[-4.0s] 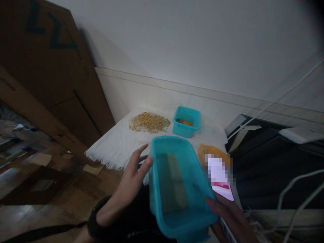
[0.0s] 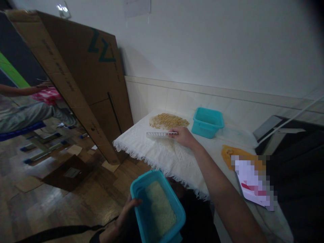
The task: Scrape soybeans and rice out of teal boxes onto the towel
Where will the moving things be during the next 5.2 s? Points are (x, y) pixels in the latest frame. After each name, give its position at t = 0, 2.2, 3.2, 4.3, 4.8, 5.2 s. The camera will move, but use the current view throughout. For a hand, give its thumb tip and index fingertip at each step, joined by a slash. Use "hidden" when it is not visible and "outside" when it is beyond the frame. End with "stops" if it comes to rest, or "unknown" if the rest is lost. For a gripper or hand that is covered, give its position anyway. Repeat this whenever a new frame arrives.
white slotted plastic scraper: (162, 137) (163, 131) (161, 141) (189, 156) (190, 156) (185, 166)
right hand: (169, 135)/(169, 136) (173, 136)/(170, 133) (167, 143)/(162, 141) (199, 164)/(195, 162) (200, 166)/(195, 164) (195, 174)/(188, 170)

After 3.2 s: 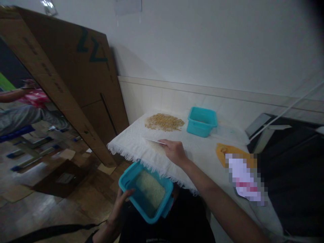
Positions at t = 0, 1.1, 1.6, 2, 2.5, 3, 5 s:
teal plastic box of rice: (147, 192) (148, 188) (150, 189) (150, 188) (149, 187) (149, 186) (146, 185)
white slotted plastic scraper: (156, 142) (184, 157) (185, 157) (180, 167) (174, 168) (188, 155) (167, 152)
right hand: (162, 145)/(157, 143) (193, 165)/(190, 162) (194, 167)/(190, 164) (190, 175)/(183, 171) (190, 170)/(187, 170) (198, 150)/(202, 146) (177, 147)/(180, 142)

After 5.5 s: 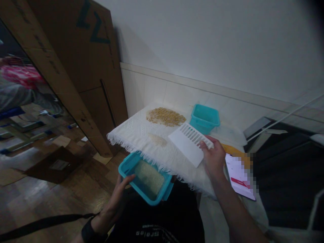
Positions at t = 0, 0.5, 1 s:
white slotted plastic scraper: (190, 143) (182, 150) (180, 146)
right hand: (199, 141)/(203, 137) (191, 154)/(192, 147) (188, 152)/(186, 146)

